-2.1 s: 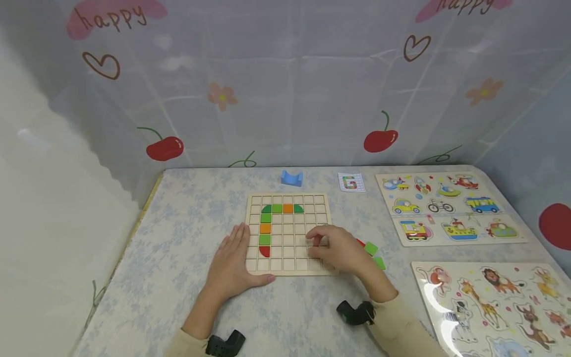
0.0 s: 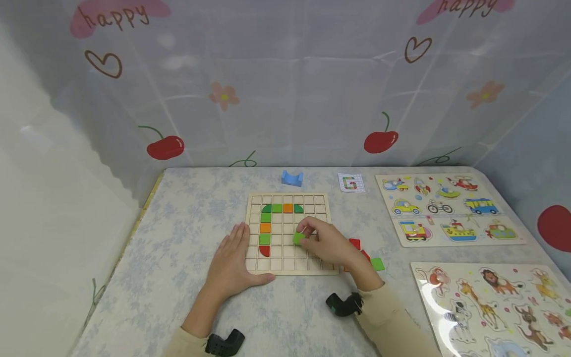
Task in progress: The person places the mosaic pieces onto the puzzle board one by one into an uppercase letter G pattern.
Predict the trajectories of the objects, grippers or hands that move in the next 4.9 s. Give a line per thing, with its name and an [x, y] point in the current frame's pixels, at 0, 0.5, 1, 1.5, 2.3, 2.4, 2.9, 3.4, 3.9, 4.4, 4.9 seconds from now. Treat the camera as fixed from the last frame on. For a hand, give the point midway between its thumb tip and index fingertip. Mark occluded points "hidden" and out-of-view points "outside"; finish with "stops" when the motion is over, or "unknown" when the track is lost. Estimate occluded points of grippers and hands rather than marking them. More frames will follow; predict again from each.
light green square tile: [299, 238] [278, 247] [276, 251] stops
orange square tile: [346, 269] [346, 269] [346, 269] [347, 266] [349, 263] [349, 261] [315, 247] [289, 247] stops
right hand: [300, 237] [279, 247] [278, 251] [294, 253] [351, 265] [351, 262] [315, 249] [290, 250] [289, 254] [320, 245] [355, 244]

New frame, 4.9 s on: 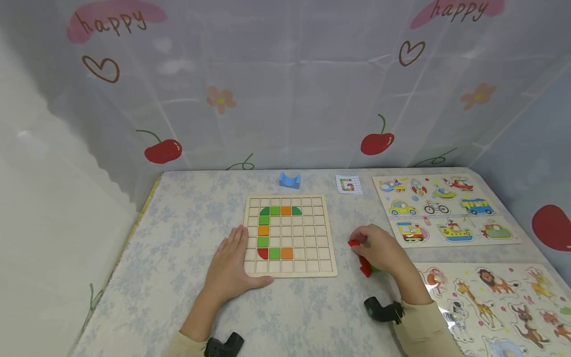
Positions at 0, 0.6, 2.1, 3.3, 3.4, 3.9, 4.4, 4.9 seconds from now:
red quarter-circle tile: [354, 243] [354, 241] [299, 251] stops
light green square tile: [375, 269] [375, 269] [375, 269] hidden hidden [376, 265] [373, 261] [362, 242]
right hand: [353, 245] [354, 244] [300, 256] [326, 251] [338, 250] [378, 266] [375, 263] [365, 243]

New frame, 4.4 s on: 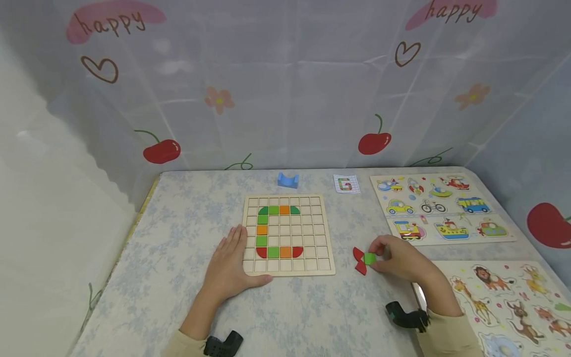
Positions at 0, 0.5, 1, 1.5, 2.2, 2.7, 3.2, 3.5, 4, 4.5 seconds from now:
light green square tile: [370, 259] [360, 240] [312, 235] [298, 237] stops
red quarter-circle tile: [358, 255] [358, 255] [358, 255] [358, 255] [358, 255] [358, 255] [353, 249] [351, 248] [354, 248] [358, 241]
right hand: [372, 262] [363, 242] [314, 236] [300, 239] [301, 243] [350, 242] [357, 250] [356, 248] stops

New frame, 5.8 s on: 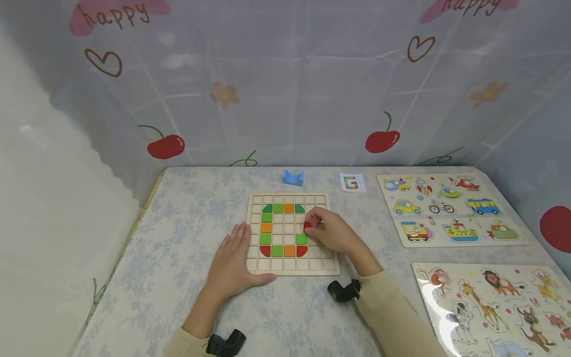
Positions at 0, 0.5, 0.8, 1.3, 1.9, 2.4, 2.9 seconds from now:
red quarter-circle tile: [364, 263] [364, 263] [364, 263] [364, 263] [359, 255] [356, 251] [343, 237]
right hand: [308, 227] [300, 230] [305, 232] [354, 246] [359, 257] [359, 255] [344, 239]

